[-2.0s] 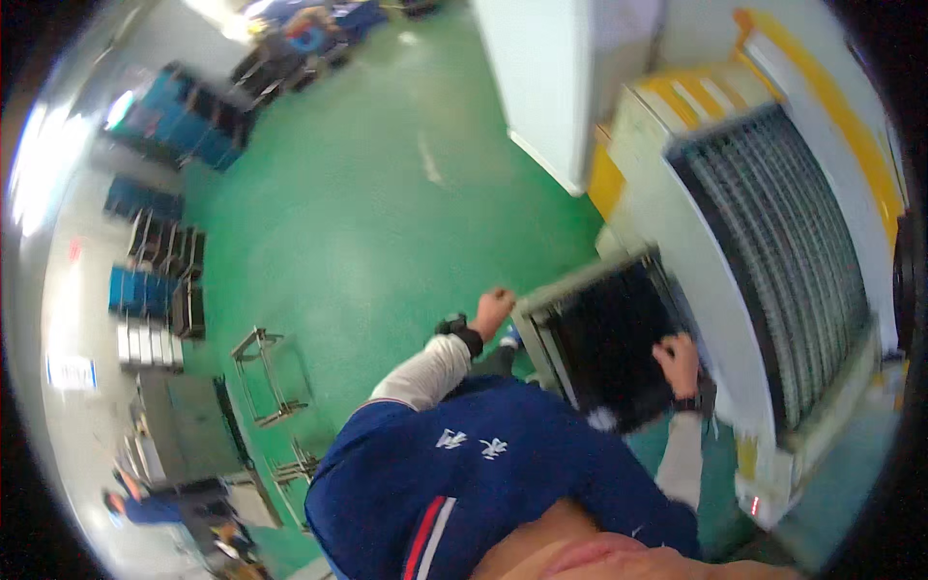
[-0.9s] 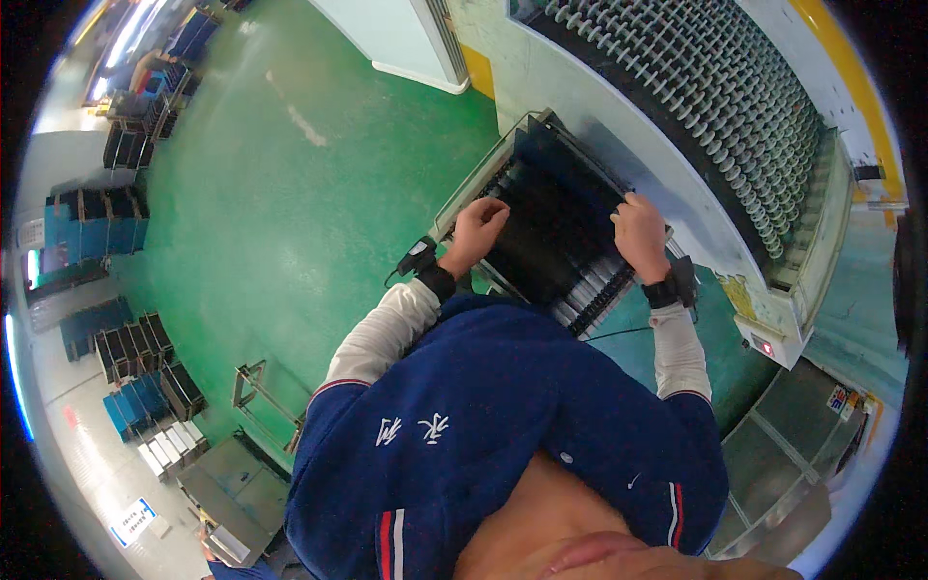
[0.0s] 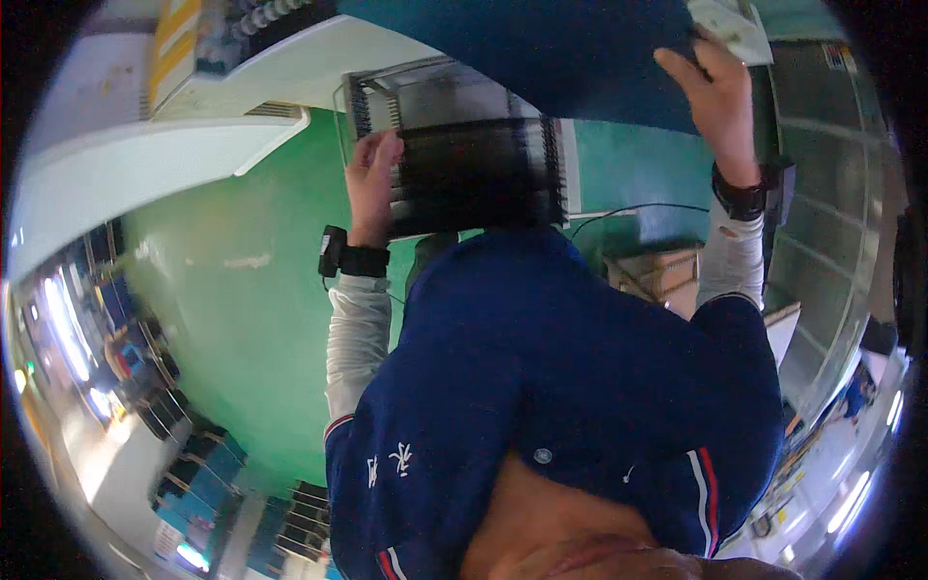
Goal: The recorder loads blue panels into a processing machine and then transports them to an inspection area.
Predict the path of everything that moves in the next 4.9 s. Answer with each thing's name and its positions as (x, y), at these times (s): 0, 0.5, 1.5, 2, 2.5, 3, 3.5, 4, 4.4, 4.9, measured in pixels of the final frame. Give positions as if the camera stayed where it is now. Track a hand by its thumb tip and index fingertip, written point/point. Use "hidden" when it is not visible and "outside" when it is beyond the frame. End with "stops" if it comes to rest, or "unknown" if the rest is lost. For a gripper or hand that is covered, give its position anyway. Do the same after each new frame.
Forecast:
blue panel: (529, 51) (488, 63) outside outside outside outside outside outside outside outside
blue panel: (544, 51) (600, 87) outside outside outside outside outside outside outside outside
left hand: (391, 138)/(394, 138) (387, 62)/(421, 38) outside (349, 19)/outside outside outside outside (300, 102)/(297, 86) (362, 239)/(357, 229) (380, 254)/(375, 248)
right hand: (662, 57)/(681, 65) (777, 51)/(780, 82) outside outside outside outside outside (539, 62)/(532, 48) (500, 156)/(491, 139) (507, 143)/(509, 140)

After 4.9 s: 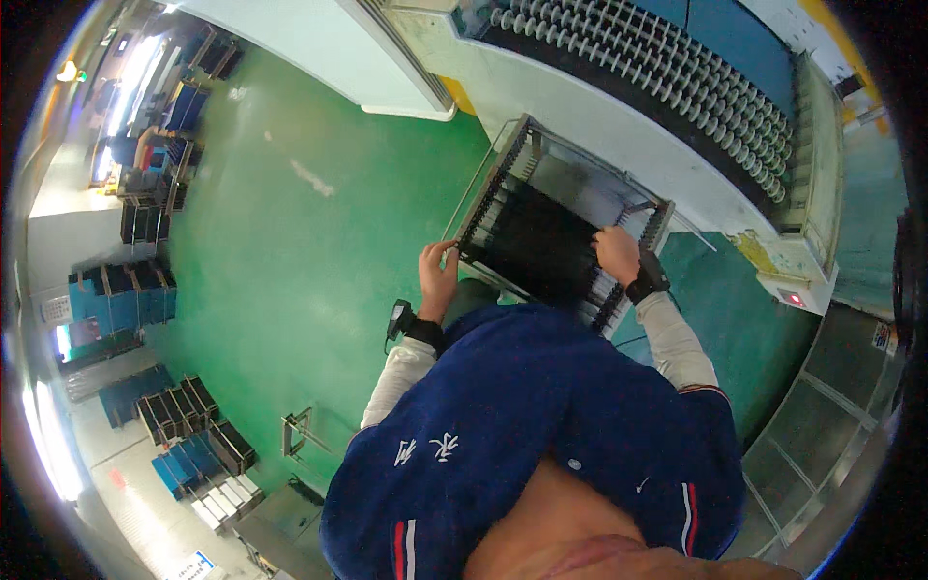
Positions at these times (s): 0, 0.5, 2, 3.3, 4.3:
blue panel: hidden (556, 195) (618, 59) (634, 36) (630, 28)
blue panel: hidden (560, 188) (758, 157) (770, 131) (771, 123)
left hand: (455, 252)/(455, 244) (472, 209)/(472, 199) (498, 120)/(503, 118) (502, 76)/(506, 79) (500, 69)/(506, 71)
right hand: (596, 244)/(599, 243) (632, 254)/(632, 254) (737, 257)/(728, 248) (762, 232)/(755, 231) (767, 225)/(754, 228)

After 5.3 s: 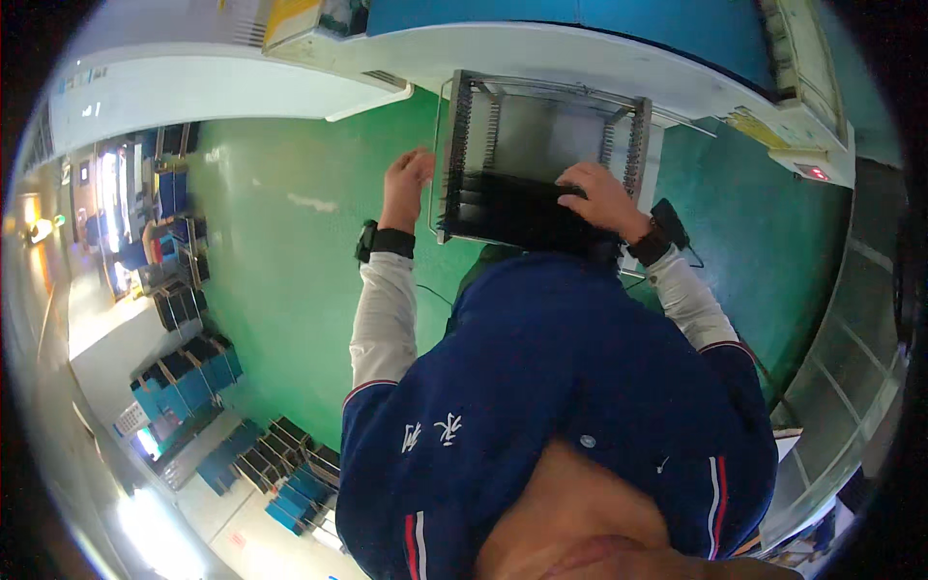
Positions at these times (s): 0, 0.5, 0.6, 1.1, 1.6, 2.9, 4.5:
left hand: (420, 154)/(426, 150) (454, 198)/(441, 194) (454, 198)/(443, 194) (460, 196)/(445, 194) (461, 191)/(447, 188) stops

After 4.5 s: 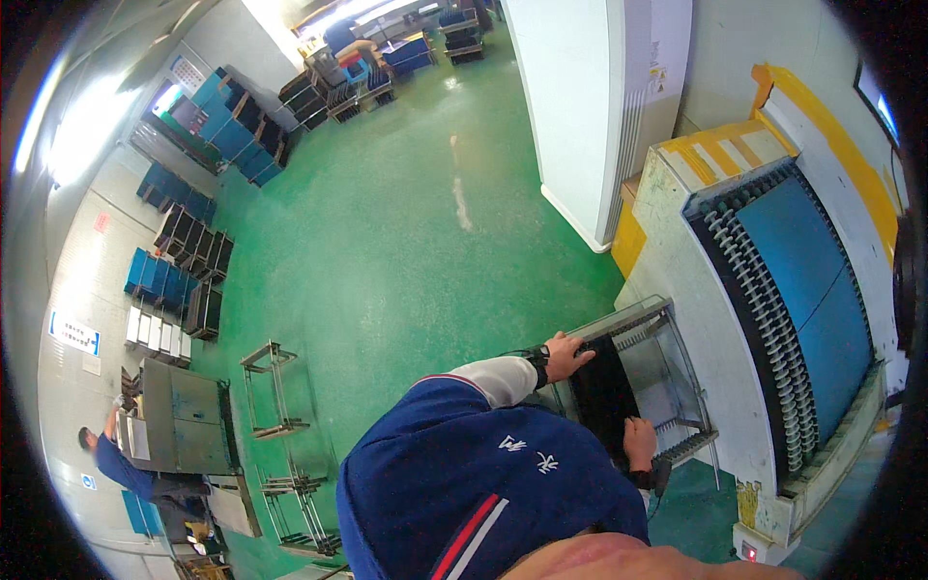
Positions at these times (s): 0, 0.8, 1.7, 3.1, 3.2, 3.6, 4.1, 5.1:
blue panel: hidden hidden hidden (611, 395) (615, 394) (679, 388) (708, 335) (735, 296)
blue panel: hidden hidden hidden (616, 397) (620, 397) (686, 391) (713, 340) (787, 390)
left hand: (591, 355)/(581, 346) (591, 355)/(585, 344) (591, 356)/(584, 342) (590, 355)/(581, 345) (590, 355)/(581, 344) (593, 352)/(587, 336) (619, 324)/(634, 332) (658, 287)/(663, 283)
right hand: (629, 421)/(632, 420) (629, 421)/(633, 420) (636, 424)/(638, 428) (635, 427)/(640, 431) (640, 429)/(645, 435) (715, 439)/(717, 447) (741, 414)/(749, 399) (731, 502)/(729, 489)

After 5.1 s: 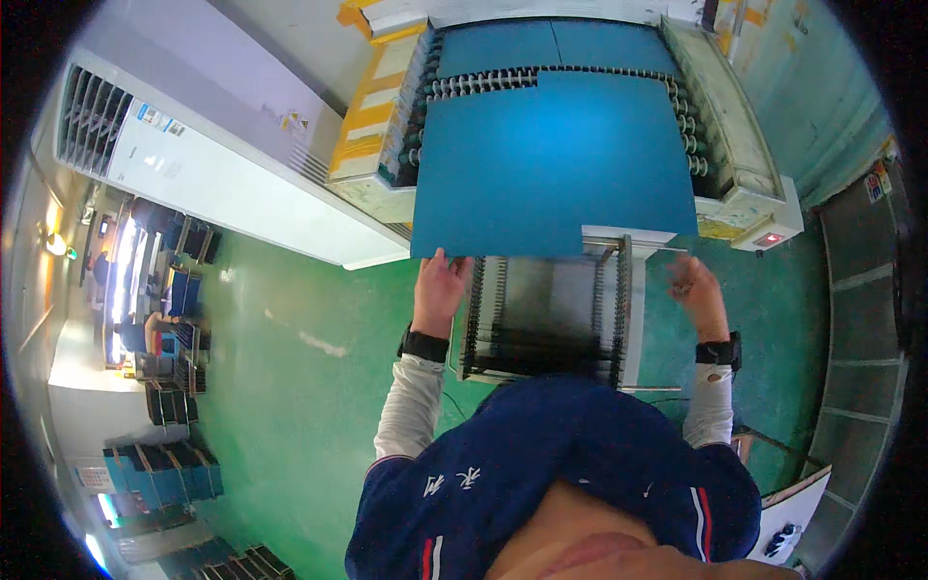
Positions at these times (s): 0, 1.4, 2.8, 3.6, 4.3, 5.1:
blue panel: (493, 174) (485, 142) hidden (486, 84) stops
blue panel: (619, 152) (643, 136) (548, 169) stops
left hand: (440, 253)/(441, 244) (437, 206)/(437, 197) (432, 314)/(436, 309) (479, 330)/(468, 325) (489, 335)/(468, 323) (483, 337)/(462, 327)
right hand: (697, 257)/(685, 251) (688, 210)/(678, 214) (578, 326)/(578, 321) (545, 345)/(527, 332) (561, 334)/(558, 329) (561, 338)/(568, 335)

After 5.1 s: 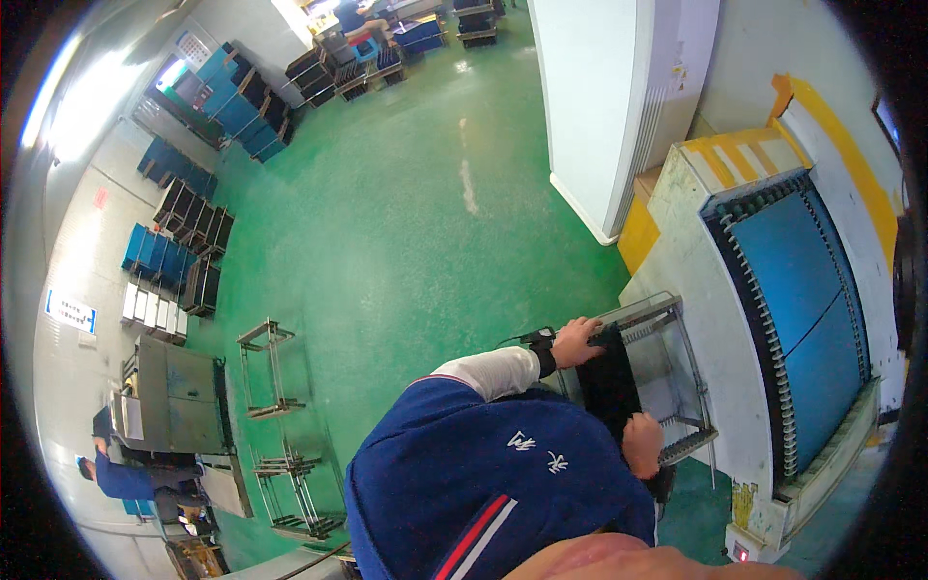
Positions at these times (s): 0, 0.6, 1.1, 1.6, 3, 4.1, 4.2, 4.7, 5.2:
blue panel: (619, 377) (731, 379) (698, 345) (712, 343) (721, 308) (734, 302) (734, 302) (740, 298) (745, 296)
blue panel: (622, 380) (735, 381) (701, 350) (718, 358) (745, 427) (763, 433) (763, 432) (768, 428) (773, 423)
left hand: (601, 351)/(600, 326) (627, 353)/(623, 330) (608, 333)/(618, 344) (612, 322)/(623, 328) (641, 300)/(648, 304) (657, 280)/(667, 282) (658, 280)/(668, 282) (666, 276)/(675, 278) (670, 273)/(679, 276)
right hand: (632, 422)/(635, 427) (744, 451)/(750, 445) (729, 420)/(724, 411) (742, 434)/(738, 422) (695, 506)/(695, 495) (722, 509)/(727, 500) (723, 507)/(730, 499) (730, 503)/(735, 495) (735, 496)/(738, 490)

